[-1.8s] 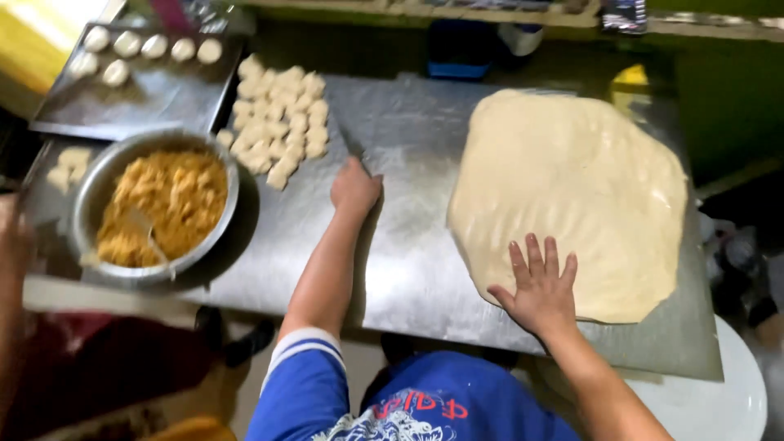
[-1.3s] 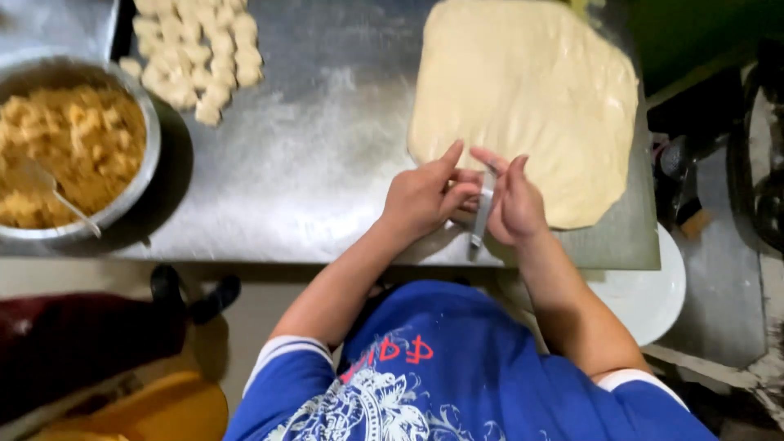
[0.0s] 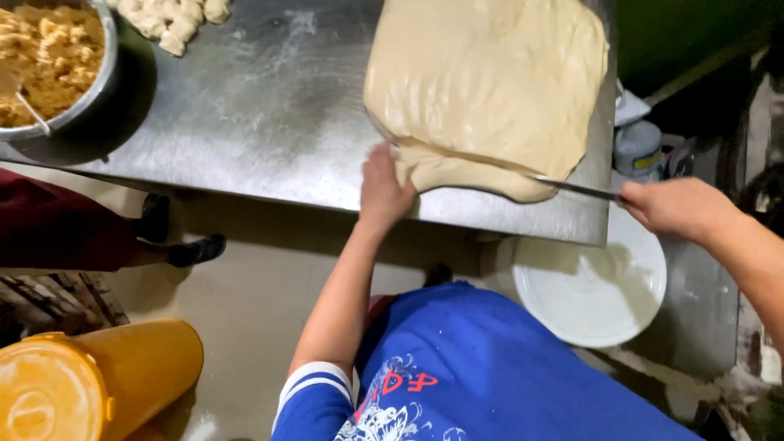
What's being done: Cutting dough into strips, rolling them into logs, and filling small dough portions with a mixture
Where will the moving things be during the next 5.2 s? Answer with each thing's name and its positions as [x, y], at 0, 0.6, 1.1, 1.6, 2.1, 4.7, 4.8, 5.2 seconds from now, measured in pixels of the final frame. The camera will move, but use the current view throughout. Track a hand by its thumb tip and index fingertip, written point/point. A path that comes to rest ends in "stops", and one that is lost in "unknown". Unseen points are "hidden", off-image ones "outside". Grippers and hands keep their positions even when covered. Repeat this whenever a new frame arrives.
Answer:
steel kitchen knife: [594, 192] [475, 158] [644, 202] [530, 85] stops
long dough strip: [472, 175] [435, 185] [459, 181] [450, 179] [314, 161] [319, 188] [295, 196] [292, 161]
left hand: [411, 177]/[387, 142] [353, 197]/[340, 165] [484, 213]/[477, 165] [434, 203]/[413, 168] [292, 179]/[273, 144] unknown
right hand: [616, 209]/[639, 204] [492, 157]/[483, 160] [673, 190]/[701, 230] [489, 194]/[503, 170] [376, 182]/[361, 153] [334, 193]/[350, 188] [319, 206]/[329, 203] [307, 146]/[362, 123]

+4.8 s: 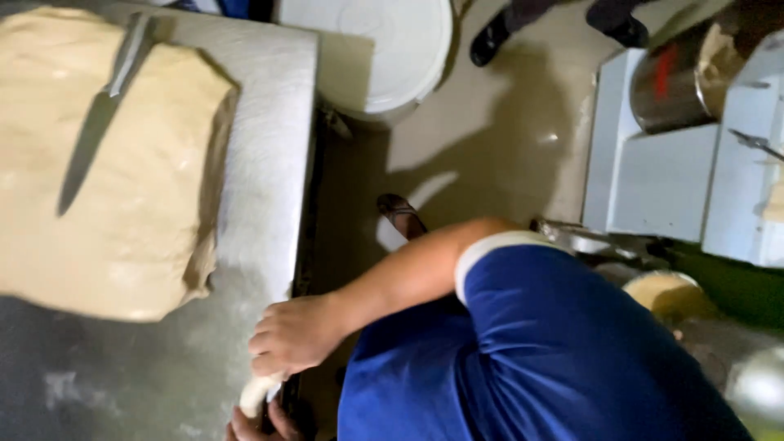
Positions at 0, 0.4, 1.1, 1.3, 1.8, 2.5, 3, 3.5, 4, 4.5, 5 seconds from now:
long dough strip: [255, 394] [221, 389] [236, 394] outside outside outside outside outside outside outside outside
left hand: [275, 405]/[237, 414] [190, 403]/[136, 422] [239, 436]/outside [270, 349]/[213, 353] [190, 391]/[187, 397] outside outside [143, 431]/[156, 440] [135, 422]/[140, 415] outside outside
right hand: [264, 371]/[261, 360] [201, 374]/[163, 321] [269, 320]/[244, 308] [240, 363]/[232, 363] outside outside outside outside/[151, 432] outside outside outside

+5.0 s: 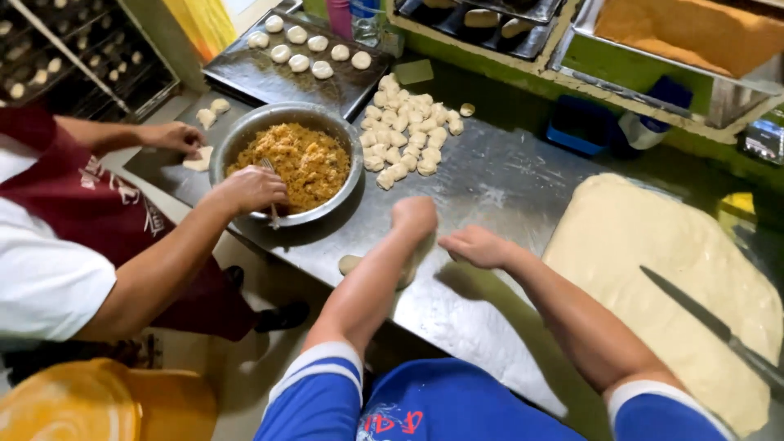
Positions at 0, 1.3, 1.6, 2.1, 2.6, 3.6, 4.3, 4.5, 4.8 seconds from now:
long dough strip: [382, 267] [369, 271] [359, 267] [378, 273] [387, 264] [368, 264] [384, 264] [358, 261] [380, 258]
left hand: [441, 227]/[427, 223] [451, 251]/[447, 246] [441, 228]/[421, 224] [440, 240]/[434, 244] [433, 256]/[428, 208] [431, 257]/[417, 240] [416, 256]/[412, 219] [412, 248]/[410, 244] [402, 236]/[394, 234]
right hand: [444, 230]/[454, 246] [445, 218]/[442, 231] [441, 237]/[448, 247] [437, 219]/[433, 232] [428, 227]/[432, 232] [424, 230]/[416, 224] [411, 239]/[406, 242] [410, 229]/[406, 233] [407, 254]/[412, 266]

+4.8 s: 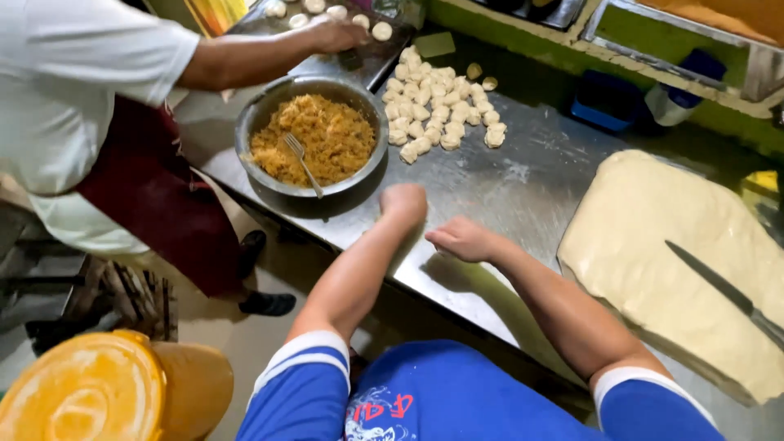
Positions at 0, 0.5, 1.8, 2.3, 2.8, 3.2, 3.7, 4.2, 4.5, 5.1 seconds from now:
long dough strip: [402, 233] [391, 237] [430, 216] [445, 207] [389, 219] [431, 203] [409, 207] [436, 201] [419, 212] [462, 204]
left hand: [425, 211]/[416, 209] [439, 228]/[431, 226] [466, 196]/[433, 198] [455, 216]/[449, 207] [436, 218]/[413, 202] [441, 217]/[434, 208] [435, 205]/[412, 205] [443, 206]/[437, 209] [429, 202]/[425, 204] [468, 215]/[462, 198]
right hand: [435, 226]/[439, 239] [437, 206]/[428, 202] [510, 177]/[517, 166] [455, 193]/[447, 189] [432, 203]/[445, 181] [439, 194]/[435, 190] [450, 220]/[452, 217] [443, 191]/[438, 186] [429, 212]/[437, 229] [474, 195]/[468, 189]

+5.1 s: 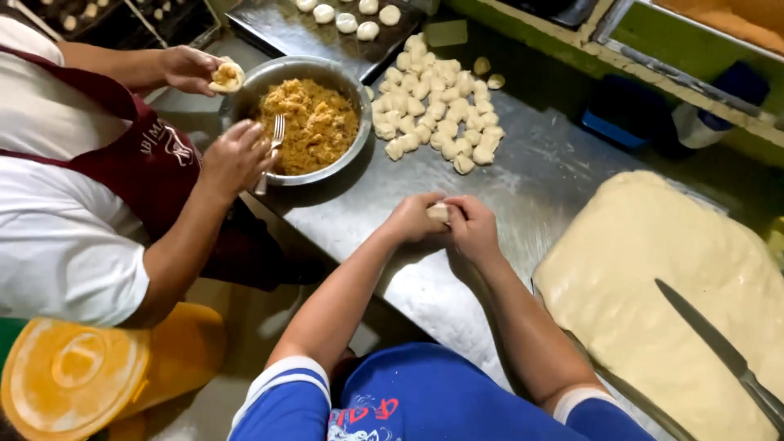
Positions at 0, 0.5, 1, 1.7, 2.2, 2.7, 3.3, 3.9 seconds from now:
steel kitchen knife: [729, 355] [729, 355] [729, 355] [729, 355] [729, 355] [739, 361] outside outside
long dough strip: [437, 214] [396, 201] [369, 210] hidden hidden hidden hidden hidden
left hand: [443, 226]/[442, 207] [404, 209]/[393, 210] [370, 228]/[374, 206] [364, 230]/[358, 232] [301, 421]/[291, 438] [358, 377]/[356, 389] [458, 427]/[453, 408] [601, 327]/[596, 323]
right hand: [448, 207]/[444, 199] [393, 240]/[393, 244] [373, 210]/[370, 200] [402, 187]/[418, 159] [471, 334]/[472, 332] [755, 390]/[765, 386] outside outside

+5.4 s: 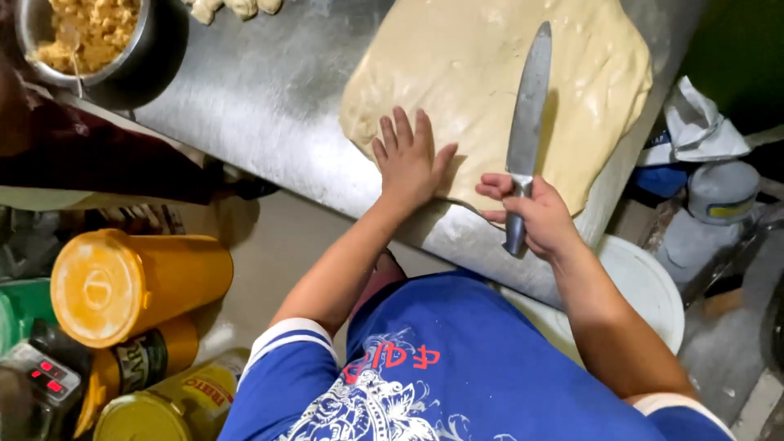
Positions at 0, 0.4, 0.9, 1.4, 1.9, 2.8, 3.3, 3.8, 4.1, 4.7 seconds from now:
steel kitchen knife: [524, 147] [497, 159] [369, 91] [390, 173] [510, 177] [442, 102] stops
short dough strip: hidden hidden hidden [387, 152] [389, 154] [274, 134] [262, 137] [268, 110] [258, 97] [264, 124]
left hand: [454, 155]/[421, 115] [382, 139]/[348, 111] [369, 113]/[350, 92] [360, 124]/[355, 122] [368, 119]/[347, 96] [264, 110]/[252, 83] [256, 162]/[244, 130] [257, 116]/[217, 81] [223, 82]/[194, 52] [286, 145]/[246, 99]
right hand: [500, 206]/[502, 193] [487, 204]/[484, 191] [368, 110]/[387, 108] [402, 202]/[413, 203] [502, 216]/[522, 211] [280, 125]/[287, 90] [271, 156]/[279, 122] [291, 108]/[306, 77] [291, 87]/[299, 55] [350, 144]/[355, 117]

